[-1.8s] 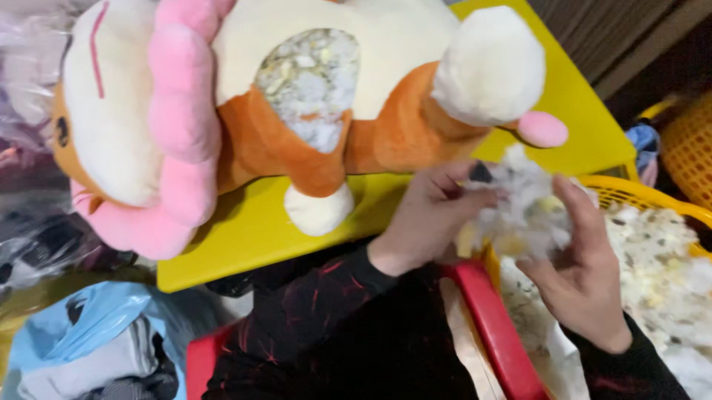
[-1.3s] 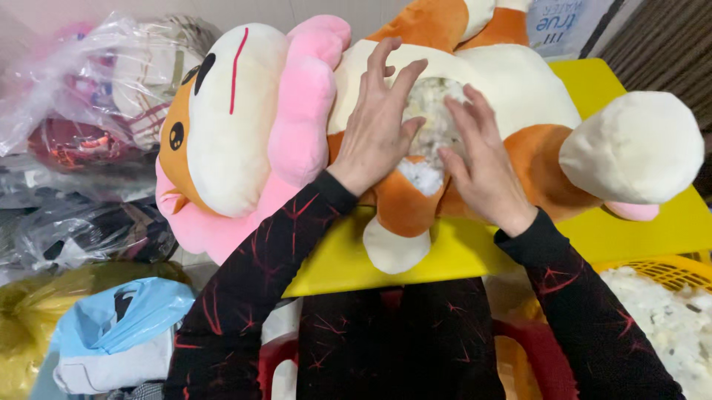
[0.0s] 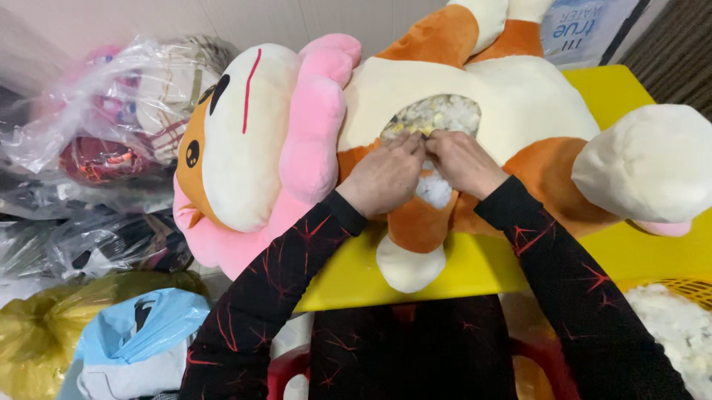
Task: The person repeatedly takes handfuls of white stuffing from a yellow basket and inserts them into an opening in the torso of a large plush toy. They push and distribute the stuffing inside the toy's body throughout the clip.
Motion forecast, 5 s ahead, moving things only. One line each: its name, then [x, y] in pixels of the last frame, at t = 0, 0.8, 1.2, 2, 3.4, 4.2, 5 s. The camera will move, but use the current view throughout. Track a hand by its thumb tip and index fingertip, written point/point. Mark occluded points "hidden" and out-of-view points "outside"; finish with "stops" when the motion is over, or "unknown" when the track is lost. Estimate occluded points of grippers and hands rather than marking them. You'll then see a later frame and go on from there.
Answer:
handful of white stuffing: hidden hidden hidden outside [622, 279] [427, 120] [436, 122]
left hand: [415, 176]/[417, 146] [521, 262]/[549, 243] outside outside [564, 284]/[593, 260] [400, 144]/[398, 142] [423, 151]/[430, 123]
right hand: [433, 156]/[434, 157] [598, 320]/[596, 283] outside outside outside/[694, 361] [435, 145]/[423, 135] [455, 180]/[440, 121]

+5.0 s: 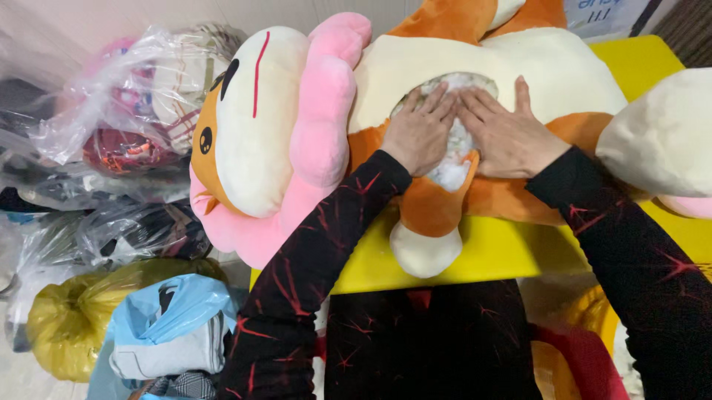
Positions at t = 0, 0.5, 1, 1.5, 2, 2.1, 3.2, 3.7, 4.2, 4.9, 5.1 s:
large orange plush lion with pink mane: [439, 124] [447, 130] [458, 126] [458, 126] [458, 126] [458, 126] [432, 120] [430, 125] [434, 127] [428, 125] [428, 125]
handful of white stuffing: hidden hidden hidden hidden outside outside [438, 100] [425, 115] hidden hidden hidden
left hand: [442, 136]/[449, 106] [433, 132]/[436, 115] [654, 306]/[701, 295] outside outside outside [433, 170]/[446, 122] [417, 154]/[403, 144] [425, 151]/[429, 133] outside outside
right hand: [475, 166]/[460, 104] [472, 170]/[500, 149] outside [696, 398]/outside outside outside [476, 120]/[468, 93] [441, 176]/[476, 172] [446, 174]/[464, 157] outside outside

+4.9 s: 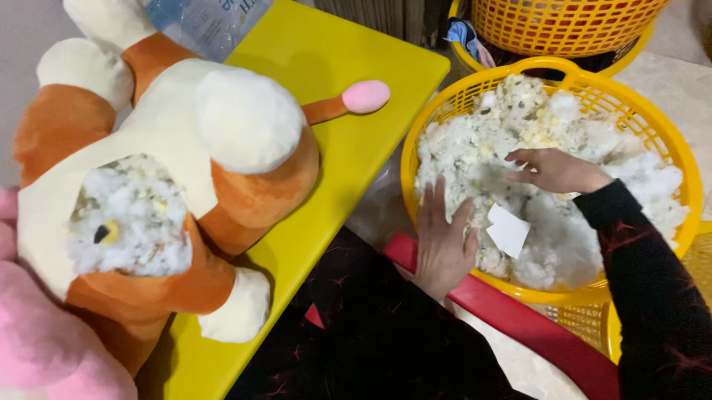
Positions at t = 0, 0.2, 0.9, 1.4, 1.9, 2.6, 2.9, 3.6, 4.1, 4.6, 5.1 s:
large orange plush lion with pink mane: [131, 217] [131, 217] [131, 217] [131, 217] [131, 217] [131, 217] [119, 212] [149, 205] [152, 193] [142, 201] [168, 180]
handful of white stuffing: hidden hidden [457, 179] [478, 172] [443, 171] [168, 241] [41, 222] [99, 213] hidden hidden hidden
left hand: [469, 231]/[466, 197] [482, 234]/[479, 205] [478, 215]/[453, 174] [479, 186]/[473, 176] [455, 185]/[448, 174] [144, 277]/[116, 258] [61, 263]/outside [138, 237]/[106, 217] [118, 229]/[115, 222] [119, 242]/[100, 205] [146, 202]/[126, 192]
right hand: [508, 176]/[505, 153] [484, 167]/[489, 132] [464, 179]/[459, 169] [503, 194]/[511, 133] [529, 189]/[533, 162] [207, 233]/[177, 212] [92, 202]/[65, 199] [123, 224]/[117, 215] [152, 176]/[161, 171] [147, 211]/[114, 190] [176, 171]/[200, 163]

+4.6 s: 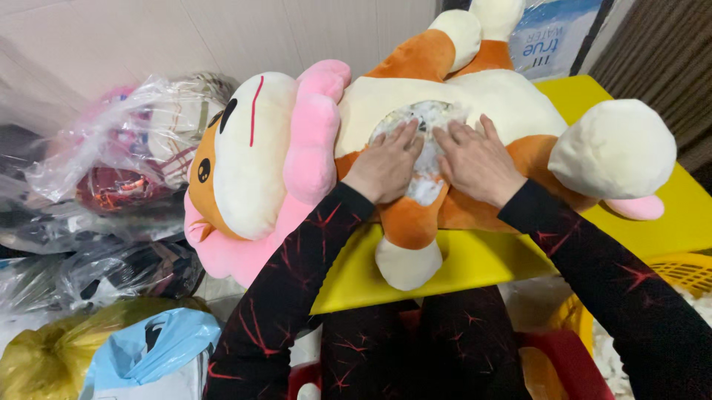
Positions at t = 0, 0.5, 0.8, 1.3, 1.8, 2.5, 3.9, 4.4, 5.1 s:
large orange plush lion with pink mane: [417, 150] [416, 147] [417, 156] [415, 161] [413, 155] [419, 158] [403, 152] stops
handful of white stuffing: hidden hidden hidden hidden hidden hidden hidden outside [690, 329]
left hand: [405, 165]/[418, 135] [398, 151]/[388, 134] [399, 145]/[392, 134] [430, 201]/[420, 166] [420, 223]/[411, 182] [414, 156]/[407, 128] [663, 387]/[698, 363] [709, 372]/[687, 332] [653, 320]/[652, 307]
right hand: [445, 162]/[441, 133] [454, 148]/[469, 156] [452, 148]/[472, 152] [456, 209]/[446, 164] [445, 208]/[463, 187] [445, 154]/[454, 140] [602, 369]/[603, 355] outside [653, 334]/[681, 300]

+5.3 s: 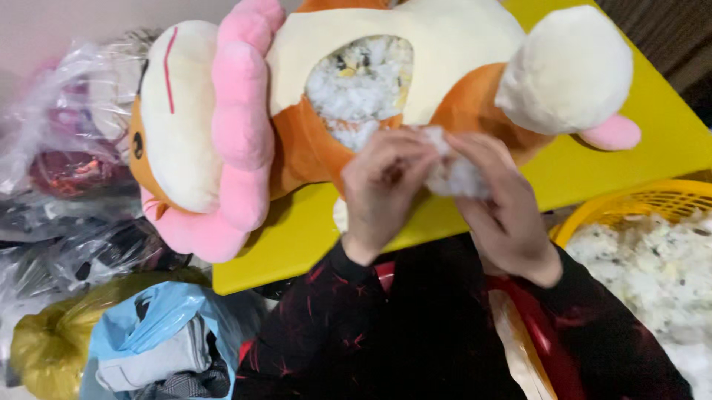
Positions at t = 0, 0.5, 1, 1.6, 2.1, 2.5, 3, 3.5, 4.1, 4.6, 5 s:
large orange plush lion with pink mane: [356, 94] [356, 91] [371, 104] [373, 98] [379, 103] [377, 100] [376, 93] [360, 103] [344, 93] stops
handful of white stuffing: [454, 169] [347, 43] [369, 67] hidden hidden hidden hidden hidden hidden hidden hidden
handful of white stuffing: hidden hidden hidden hidden hidden hidden hidden hidden hidden [616, 289] [663, 307]
left hand: [430, 163]/[425, 156] [349, 91]/[353, 75] [373, 93]/[364, 79] [349, 27]/[340, 19] [357, 59]/[334, 6] [317, 26]/outside [371, 54]/outside [368, 66]/outside [634, 315]/[653, 280] [625, 307]/[643, 270] [655, 335]/[672, 261]
right hand: [474, 197]/[462, 146] [372, 61]/[360, 40] [370, 58]/[374, 22] [399, 60]/outside [378, 68]/outside [376, 38]/outside [425, 157]/[426, 111] [661, 273]/outside [633, 288]/[674, 266] [629, 293]/[626, 284] [667, 316]/[662, 300]

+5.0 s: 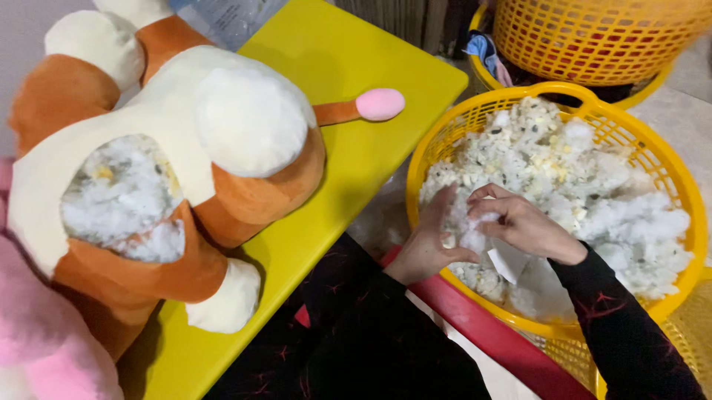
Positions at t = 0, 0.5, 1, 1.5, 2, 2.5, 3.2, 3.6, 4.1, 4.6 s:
large orange plush lion with pink mane: [122, 200] [122, 200] [133, 200] [163, 177] [136, 189] [128, 200] stops
handful of white stuffing: [472, 228] [238, 238] [78, 185] hidden hidden hidden hidden hidden hidden hidden
handful of white stuffing: hidden hidden hidden hidden hidden hidden hidden hidden [460, 212] [443, 214]
left hand: [474, 256]/[454, 192] [224, 258]/[214, 233] [115, 228]/[80, 193] [141, 203]/[114, 187] [105, 230]/[91, 196] [238, 237]/[218, 213] [478, 275]/[465, 247] [474, 256]/[465, 231] [467, 213]/[452, 181] [446, 212]/[443, 200]
right hand: [481, 230]/[472, 220] [280, 253]/[241, 224] [109, 173]/[93, 169] [124, 212]/[168, 186] [132, 221]/[126, 197] [400, 265]/[380, 216] [445, 198]/[449, 170] [442, 214]/[438, 201] [468, 235]/[451, 196] [449, 252]/[450, 245]

